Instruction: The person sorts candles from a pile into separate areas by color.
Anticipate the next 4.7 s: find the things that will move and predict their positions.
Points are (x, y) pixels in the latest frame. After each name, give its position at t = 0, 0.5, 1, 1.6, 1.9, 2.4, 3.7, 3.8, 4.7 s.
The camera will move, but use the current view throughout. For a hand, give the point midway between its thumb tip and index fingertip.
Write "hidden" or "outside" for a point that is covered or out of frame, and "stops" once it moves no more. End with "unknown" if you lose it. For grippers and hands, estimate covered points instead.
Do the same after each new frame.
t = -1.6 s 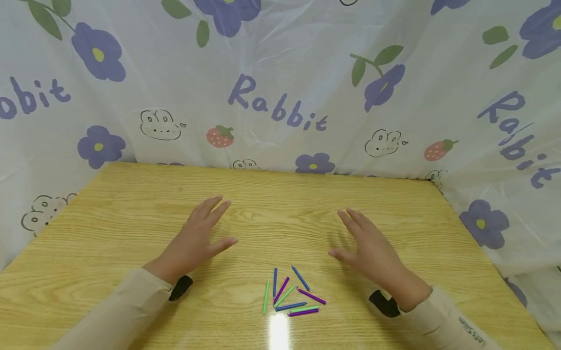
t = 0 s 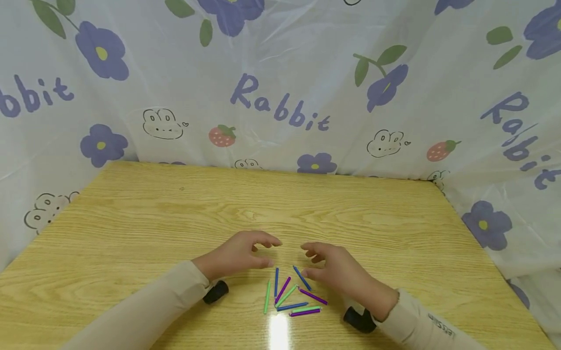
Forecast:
blue candle: (302, 278) (302, 278) (302, 278) (302, 278) (302, 278) (302, 277) (303, 272) (302, 270) (298, 229)
left hand: (270, 251) (275, 263) (272, 268) (270, 272) (269, 273) stops
right hand: (293, 257) (292, 268) (294, 272) (293, 274) (293, 274) (294, 274) (296, 269) (296, 266) (291, 230)

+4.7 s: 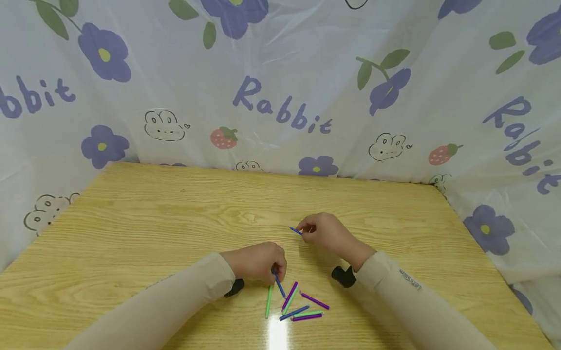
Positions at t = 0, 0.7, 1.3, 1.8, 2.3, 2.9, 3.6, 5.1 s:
blue candle: (300, 232) (295, 215) stops
right hand: (293, 233) (289, 215) (289, 211) (288, 212) (286, 211) (285, 212) (285, 212) (288, 220)

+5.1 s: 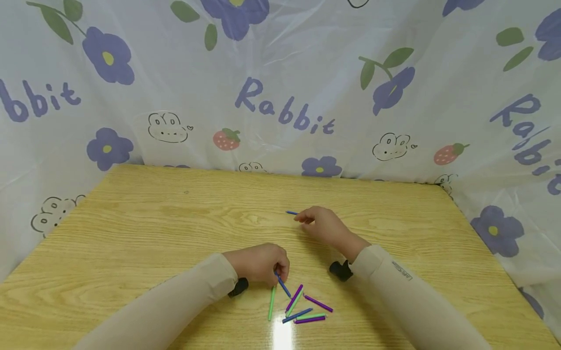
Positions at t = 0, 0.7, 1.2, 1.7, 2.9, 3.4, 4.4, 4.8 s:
blue candle: (284, 286) (284, 286) (284, 285) (284, 285) (286, 285) (286, 285) (282, 265) (281, 251)
left hand: (270, 279) (269, 279) (270, 279) (269, 279) (271, 279) (270, 279) (267, 260) (268, 248)
right hand: (290, 221) (293, 245) (298, 269) (298, 285) (294, 308) stops

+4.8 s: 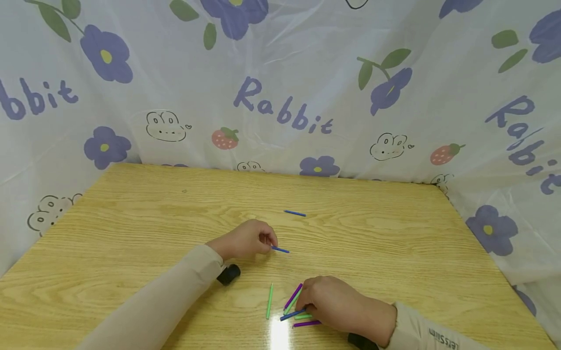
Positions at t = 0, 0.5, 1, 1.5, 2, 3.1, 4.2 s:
blue candle: (280, 250) (280, 233) (283, 224) (286, 218) (288, 214) stops
left hand: (266, 247) (267, 231) (270, 223) (273, 218) (275, 215) stops

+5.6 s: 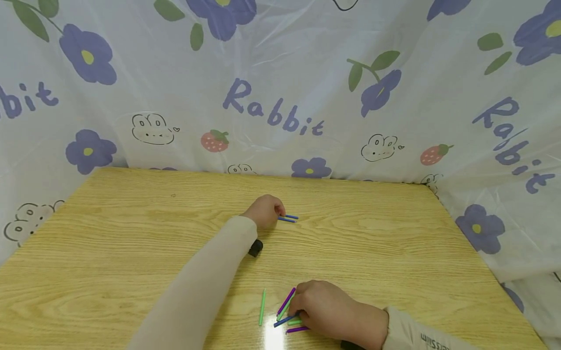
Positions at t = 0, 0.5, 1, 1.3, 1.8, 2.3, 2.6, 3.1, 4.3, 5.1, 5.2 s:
left hand: (270, 215) (275, 209) (277, 203) (277, 204) (274, 209) (272, 219) (273, 227) (271, 245) (259, 283) (259, 295) (259, 296)

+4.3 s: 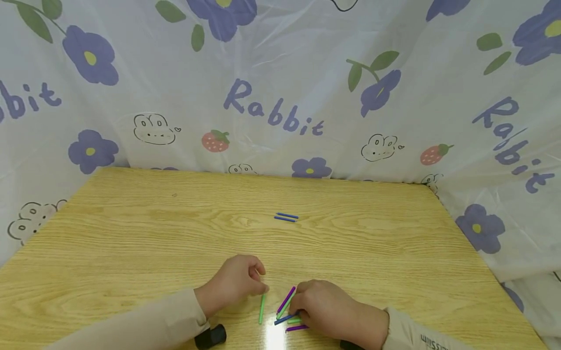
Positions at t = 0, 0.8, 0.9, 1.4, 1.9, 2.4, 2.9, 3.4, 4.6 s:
blue candle: (288, 317) (289, 317) (289, 317) (289, 317) (289, 317) (290, 317) (290, 305) (294, 278) (292, 238)
left hand: (259, 281) (259, 294) (259, 295) (260, 296) stops
right hand: (288, 309) (288, 310) (288, 310) (288, 310) (288, 310) (290, 310) (291, 302) (295, 277) (292, 238)

